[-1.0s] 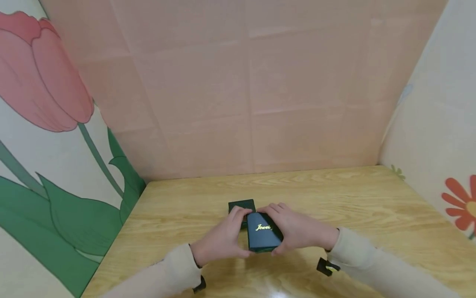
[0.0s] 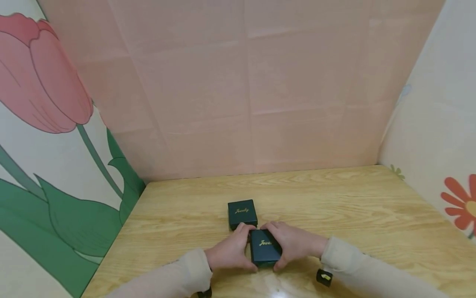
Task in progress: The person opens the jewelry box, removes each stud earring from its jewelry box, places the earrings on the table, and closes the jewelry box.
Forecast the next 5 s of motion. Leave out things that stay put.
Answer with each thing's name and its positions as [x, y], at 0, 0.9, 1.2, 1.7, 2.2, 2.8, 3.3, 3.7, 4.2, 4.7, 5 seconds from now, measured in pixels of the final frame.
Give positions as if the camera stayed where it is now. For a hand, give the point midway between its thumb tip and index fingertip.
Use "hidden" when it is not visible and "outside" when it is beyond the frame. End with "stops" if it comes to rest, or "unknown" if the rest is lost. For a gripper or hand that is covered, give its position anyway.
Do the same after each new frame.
dark green jewelry box lid: [266, 245] [267, 246] [268, 246] [268, 246] [268, 246] [268, 245] [269, 241] [288, 197] [317, 189] [324, 203] [324, 205]
right hand: [275, 249] [268, 250] [266, 258] [266, 259] [266, 259] [266, 258] [268, 251] [287, 201] [316, 189] [322, 202] [322, 203]

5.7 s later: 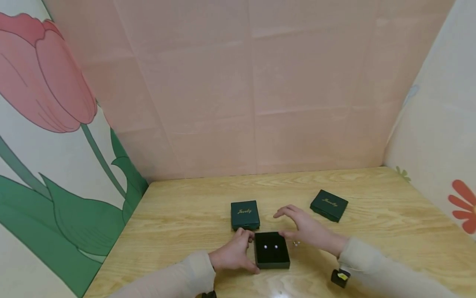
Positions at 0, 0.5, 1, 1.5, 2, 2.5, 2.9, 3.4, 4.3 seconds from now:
pearl stud earring: [276, 247] [276, 247] [276, 247] [276, 247] [276, 247] [276, 246] [285, 222] [298, 220] [298, 221]
right hand: [286, 225] [281, 246] [283, 247] [285, 248] [285, 248] [286, 246] [296, 223] [308, 220] [308, 224]

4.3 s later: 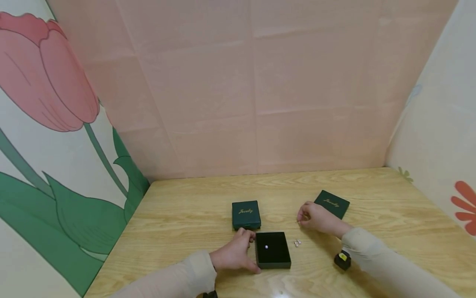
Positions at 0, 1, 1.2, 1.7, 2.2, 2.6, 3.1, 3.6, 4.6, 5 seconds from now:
pearl stud earring: [267, 247] [267, 247] [267, 247] [267, 247] [267, 247] [267, 248] [267, 248] [267, 246] [295, 216] [294, 218]
right hand: [309, 224] [275, 229] [271, 241] [273, 249] [274, 248] [275, 249] [275, 249] [274, 246] [304, 216] [303, 219]

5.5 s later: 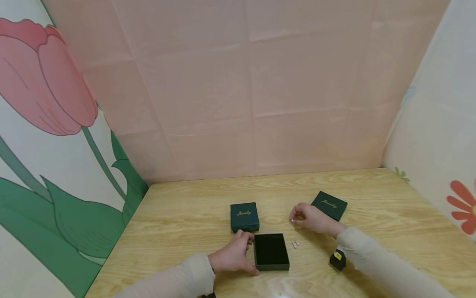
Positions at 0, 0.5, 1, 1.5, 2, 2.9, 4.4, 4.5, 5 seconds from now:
dark green jewelry box lid: [329, 205] [329, 205] [329, 205] [329, 205] [327, 207] [287, 204] [269, 248] stops
right hand: [301, 221] [301, 222] [302, 218] [318, 189] [324, 206] [285, 205] [266, 253] [267, 253] [268, 260]

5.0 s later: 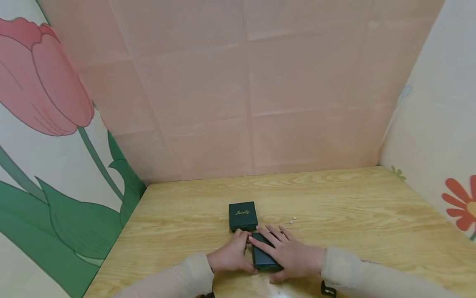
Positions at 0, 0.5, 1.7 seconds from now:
dark green jewelry box lid: [269, 249] [269, 248] [277, 187]
dark green jewelry box base: [269, 258] [270, 257] [277, 195]
left hand: [266, 255] [266, 255] [279, 189]
right hand: [267, 259] [271, 256] [282, 191]

